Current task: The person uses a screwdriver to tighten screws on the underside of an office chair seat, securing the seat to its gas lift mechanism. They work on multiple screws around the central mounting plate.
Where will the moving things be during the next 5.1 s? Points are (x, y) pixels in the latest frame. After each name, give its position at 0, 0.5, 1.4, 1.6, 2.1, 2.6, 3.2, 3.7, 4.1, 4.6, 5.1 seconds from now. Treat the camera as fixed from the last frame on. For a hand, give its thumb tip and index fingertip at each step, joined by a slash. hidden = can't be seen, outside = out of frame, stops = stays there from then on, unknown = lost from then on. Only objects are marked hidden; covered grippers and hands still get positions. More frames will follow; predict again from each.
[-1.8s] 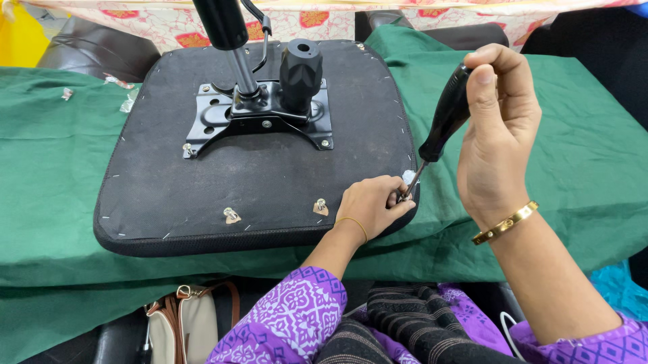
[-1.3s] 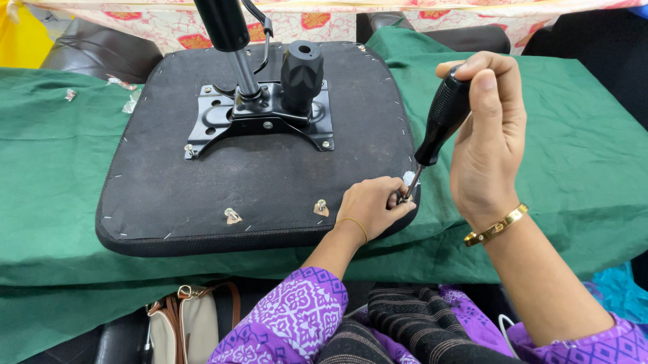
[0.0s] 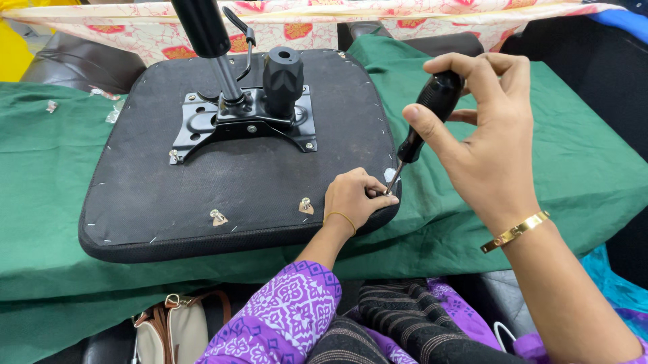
right hand: (409, 110)/(433, 72) (452, 88)/(436, 63) (454, 91)/(435, 82) (429, 105)/(447, 99) (447, 97)/(442, 75) (447, 87)/(440, 77) (430, 92)/(430, 78) (418, 98)/(429, 79) (434, 87)/(429, 76) (450, 79)/(430, 69) (417, 95)/(423, 80)

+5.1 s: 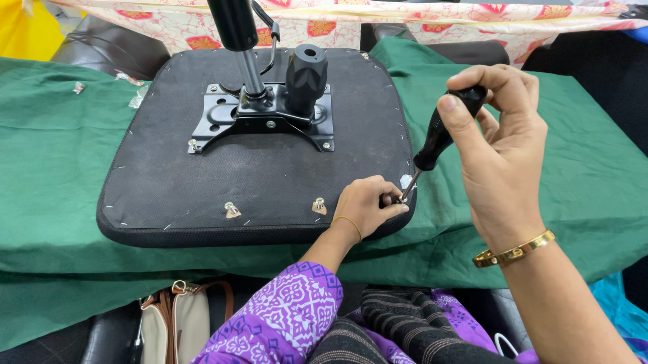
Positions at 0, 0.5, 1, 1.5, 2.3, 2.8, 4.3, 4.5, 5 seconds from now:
black-handled screwdriver: (435, 142) (434, 141) (434, 145) (436, 145) (447, 137) (449, 141) (452, 146) (453, 141) (449, 138)
right hand: (444, 105)/(452, 89) (444, 96)/(449, 77) (446, 99)/(448, 87) (454, 101)/(455, 91) (473, 92)/(465, 76) (479, 98)/(470, 85) (458, 87)/(481, 85) (482, 82)/(479, 73) (492, 71)/(462, 70)

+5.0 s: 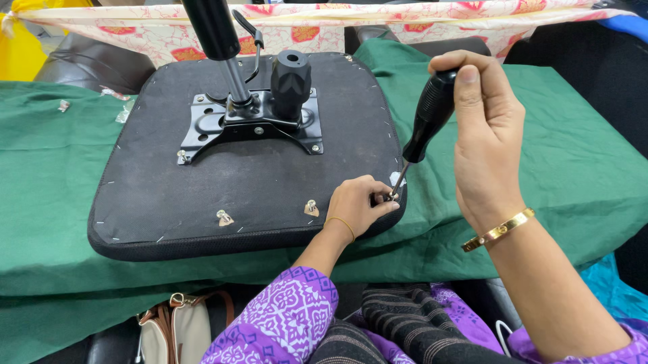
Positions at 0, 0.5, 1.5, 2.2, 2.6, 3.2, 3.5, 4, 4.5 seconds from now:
black-handled screwdriver: (424, 131) (419, 130) (459, 102) (373, 144) (352, 152) stops
left hand: (393, 206)/(391, 195) (392, 206)/(393, 192) (395, 205)/(385, 198) (393, 203)/(389, 195) (393, 211)/(393, 189) (390, 213)/(391, 178) (384, 211)/(390, 173) (365, 196)/(355, 170) (320, 205)/(312, 205)
right hand: (464, 66)/(436, 67) (441, 76)/(428, 72) (462, 86)/(500, 47) (399, 125)/(421, 122) (395, 164)/(404, 155) (391, 195)/(388, 188) (390, 197)/(392, 184) (387, 206)/(386, 179) (331, 225)/(324, 197)

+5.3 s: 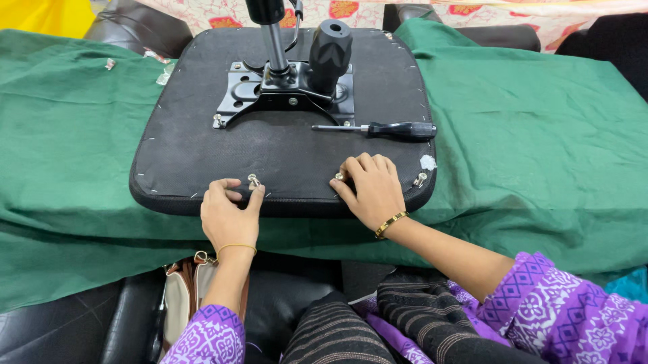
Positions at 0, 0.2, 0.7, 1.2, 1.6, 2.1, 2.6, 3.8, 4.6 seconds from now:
black-handled screwdriver: (381, 129) (381, 129) (381, 129) (381, 129) (381, 129) (381, 129) (381, 129) (375, 136) (371, 71)
left hand: (261, 185)/(239, 186) (259, 184)/(248, 191) (258, 184)/(252, 177) (265, 182)/(244, 169) (261, 181)/(259, 171) (266, 184)/(248, 158) (262, 185)/(255, 181) (342, 163)/(326, 137) (355, 139)/(348, 121)
right hand: (332, 182)/(346, 176) (333, 186)/(345, 181) (334, 187)/(342, 182) (336, 186)/(346, 182) (334, 190)/(342, 181) (338, 186)/(339, 182) (337, 188)/(344, 183) (401, 149)/(403, 129) (375, 62)/(379, 11)

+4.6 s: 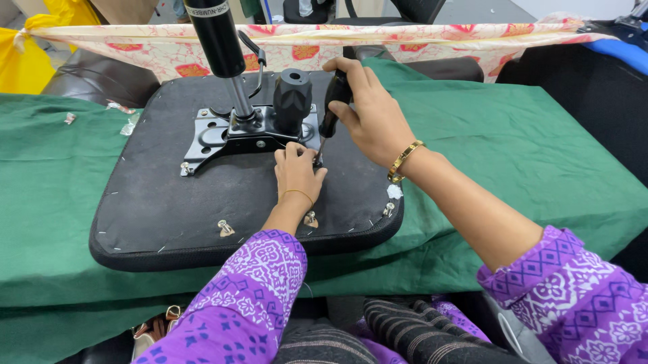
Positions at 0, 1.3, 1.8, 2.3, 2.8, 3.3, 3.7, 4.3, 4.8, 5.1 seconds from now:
black-handled screwdriver: (331, 113) (322, 112) (322, 112) (324, 110) (322, 106) (319, 105) (319, 112) (321, 107) (322, 107) (327, 112)
right hand: (333, 106)/(331, 63) (321, 104)/(313, 65) (320, 105)/(314, 66) (313, 75)/(315, 59) (321, 76)/(306, 46) (322, 71)/(312, 52) (314, 86)/(316, 70) (325, 78)/(331, 59) (323, 75)/(322, 67) (330, 85)/(333, 80)

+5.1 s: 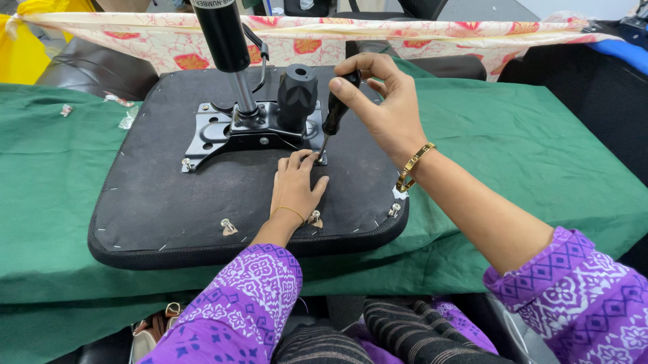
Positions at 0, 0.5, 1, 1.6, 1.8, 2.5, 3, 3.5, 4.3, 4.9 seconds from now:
right hand: (339, 84)/(342, 79) (336, 90)/(347, 81) (334, 88)/(338, 70) (337, 81)/(364, 80) (338, 81)/(350, 68) (328, 80)/(322, 67) (331, 78)/(318, 65) (331, 76)/(320, 59) (326, 82)/(315, 62) (328, 78)/(330, 68)

